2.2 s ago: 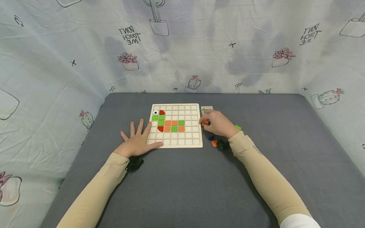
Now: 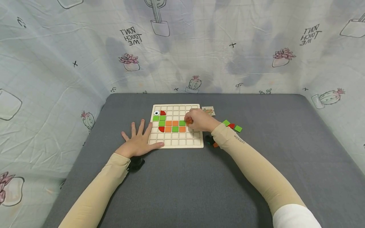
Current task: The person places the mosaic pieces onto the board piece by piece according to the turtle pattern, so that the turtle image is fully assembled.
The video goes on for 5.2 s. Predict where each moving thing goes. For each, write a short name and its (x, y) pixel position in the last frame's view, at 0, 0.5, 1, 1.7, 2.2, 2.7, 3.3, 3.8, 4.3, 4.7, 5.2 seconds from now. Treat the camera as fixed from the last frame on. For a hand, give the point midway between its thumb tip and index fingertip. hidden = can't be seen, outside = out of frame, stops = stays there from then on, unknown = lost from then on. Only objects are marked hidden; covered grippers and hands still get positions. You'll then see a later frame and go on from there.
green square tile: (238, 129) (238, 129) (238, 129) (238, 129) (238, 129) (238, 129) (239, 128) (238, 128) (240, 126) (231, 126) (216, 128)
right hand: (185, 124) (185, 124) (194, 124) (212, 128) (224, 126) (230, 125) (236, 128) (235, 130) (235, 129) (228, 129) (213, 130)

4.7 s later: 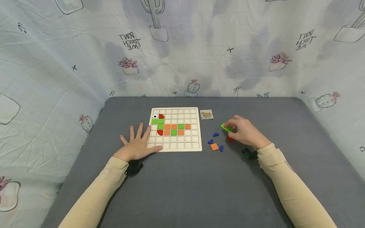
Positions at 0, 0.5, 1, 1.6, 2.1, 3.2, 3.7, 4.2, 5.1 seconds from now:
green square tile: (229, 129) (214, 130) (199, 128) (190, 128) (188, 128) stops
right hand: (226, 131) (211, 133) (196, 131) (186, 131) (184, 131) (185, 132) (201, 123) (218, 117) (219, 125)

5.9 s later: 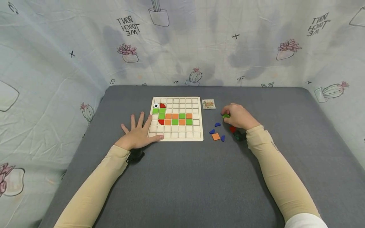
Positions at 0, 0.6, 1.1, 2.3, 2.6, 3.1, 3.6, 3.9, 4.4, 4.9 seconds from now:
green square tile: (226, 116) (204, 111) (181, 110) (176, 112) stops
right hand: (222, 117) (201, 112) (177, 111) (172, 113) (176, 112) (189, 121) (202, 129) (207, 134) (211, 139) (212, 140)

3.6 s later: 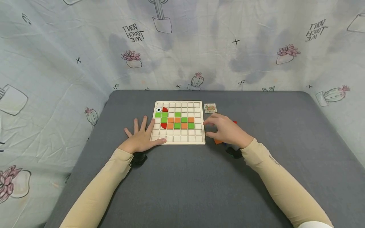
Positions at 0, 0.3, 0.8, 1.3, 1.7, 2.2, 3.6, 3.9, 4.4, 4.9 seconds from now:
orange square tile: (218, 141) (218, 141) (217, 140) (218, 140) (217, 140) (216, 137) (186, 110) (185, 112) (184, 115) (184, 115)
right hand: (204, 131) (209, 136) (213, 141) (214, 143) (214, 143) (212, 141) (180, 115) (180, 116) (181, 116) (189, 115)

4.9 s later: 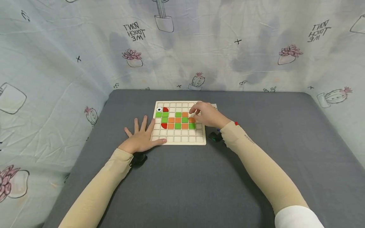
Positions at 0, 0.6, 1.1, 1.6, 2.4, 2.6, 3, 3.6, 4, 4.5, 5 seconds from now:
red quarter-circle tile: (237, 124) (237, 124) (237, 124) (234, 124) (232, 123) (228, 122) (213, 117) (186, 114) (175, 113) (172, 114) (171, 115)
right hand: (190, 115) (216, 115) (230, 119) (231, 125) (230, 126) (226, 124) (210, 120) (183, 116) (171, 116) (168, 115) (168, 115)

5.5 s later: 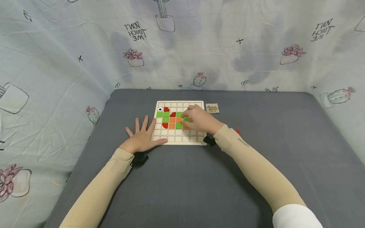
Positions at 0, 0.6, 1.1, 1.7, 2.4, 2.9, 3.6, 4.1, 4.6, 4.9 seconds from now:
red quarter-circle tile: (238, 132) (238, 132) (238, 132) (238, 133) (237, 134) (237, 135) (222, 125) (202, 114) (194, 112) (193, 113)
right hand: (180, 121) (211, 133) (228, 133) (235, 135) (233, 137) (233, 138) (218, 128) (199, 118) (189, 115) (189, 115)

